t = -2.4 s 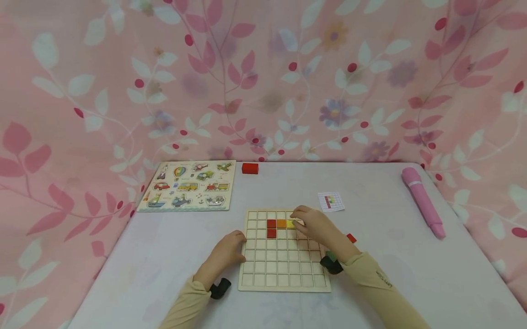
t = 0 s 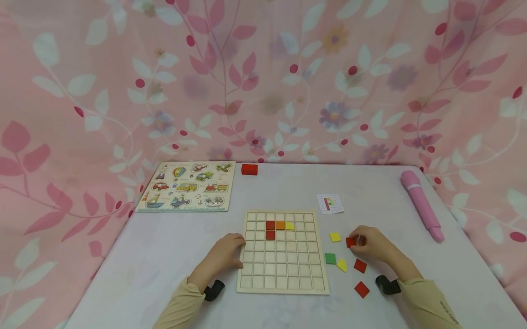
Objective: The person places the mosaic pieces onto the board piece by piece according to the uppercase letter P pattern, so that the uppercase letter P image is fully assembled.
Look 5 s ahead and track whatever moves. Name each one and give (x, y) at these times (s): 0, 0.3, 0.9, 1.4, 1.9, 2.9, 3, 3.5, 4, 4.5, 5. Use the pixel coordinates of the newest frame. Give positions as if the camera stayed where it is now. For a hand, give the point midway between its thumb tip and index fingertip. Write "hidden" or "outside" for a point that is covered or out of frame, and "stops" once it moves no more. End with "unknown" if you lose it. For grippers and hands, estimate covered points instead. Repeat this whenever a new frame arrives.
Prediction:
red square mosaic tile: (351, 241) (349, 238) (334, 234) (309, 235) (289, 233) (272, 244) stops
right hand: (349, 245) (347, 242) (332, 240) (306, 239) (285, 236) (268, 247) (268, 249) (269, 252) stops

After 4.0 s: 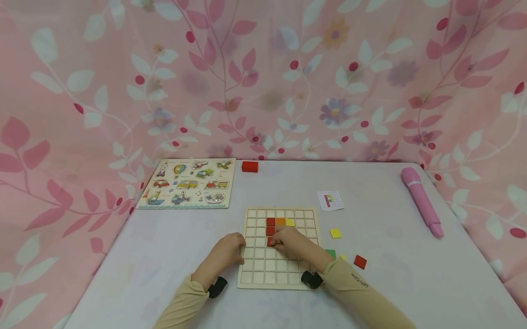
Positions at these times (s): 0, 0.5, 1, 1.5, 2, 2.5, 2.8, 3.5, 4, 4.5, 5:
red square mosaic tile: (360, 261) (360, 261) (360, 261) (360, 261) (360, 261) (360, 261) (360, 261) (360, 261) (359, 262) (347, 249) (314, 245)
right hand: (270, 248) (272, 249) (272, 248) (278, 237) (307, 233) (339, 243) (350, 251) (361, 266) (358, 265) (345, 253) (312, 249)

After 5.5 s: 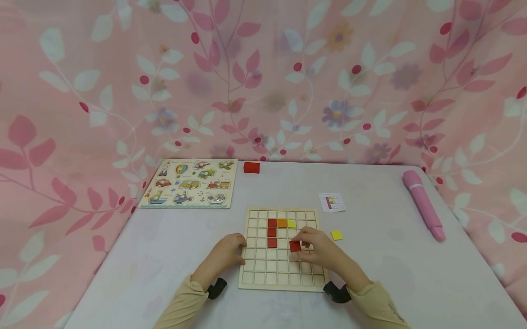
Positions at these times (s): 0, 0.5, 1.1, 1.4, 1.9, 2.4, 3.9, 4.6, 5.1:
red square mosaic tile: (295, 246) (285, 249) (275, 256) stops
right hand: (292, 250) (280, 254) (273, 261) (272, 262) (272, 263) (272, 261) (327, 254) (357, 281) (357, 286)

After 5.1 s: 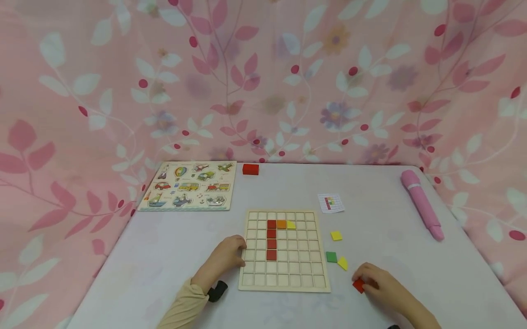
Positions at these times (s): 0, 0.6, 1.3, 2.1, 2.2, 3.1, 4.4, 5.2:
red square mosaic tile: (359, 285) (361, 288) (334, 271) (284, 266) (283, 267) (271, 266) stops
right hand: (357, 286) (359, 292) (332, 275) (283, 271) (280, 272) (269, 275) (279, 264) (328, 253)

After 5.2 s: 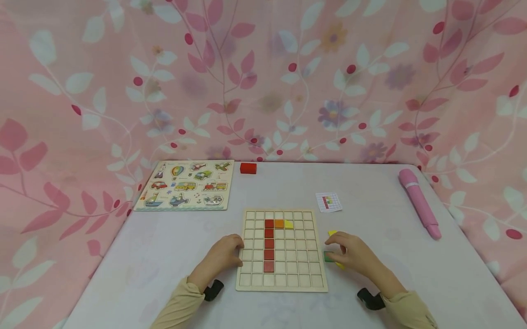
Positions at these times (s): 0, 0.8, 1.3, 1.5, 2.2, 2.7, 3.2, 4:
green square mosaic tile: (329, 258) (329, 257) (329, 251) (326, 249) (299, 231) (286, 234) (280, 241) (279, 243)
right hand: (325, 253) (328, 259) (327, 254) (323, 250) (296, 233) (283, 237) (277, 244) (277, 250)

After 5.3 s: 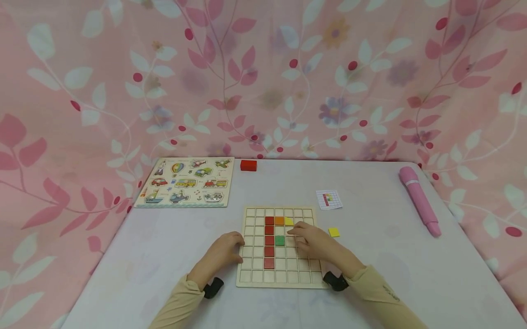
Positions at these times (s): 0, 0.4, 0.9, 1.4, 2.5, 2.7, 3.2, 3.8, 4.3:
yellow mosaic tile with cut corner: (340, 260) (340, 260) (340, 260) (339, 258) (311, 239) (303, 240) (293, 241) stops
right hand: (290, 239) (320, 236) (336, 259) (337, 262) (307, 243) (299, 243) (288, 246) (284, 244) (286, 242)

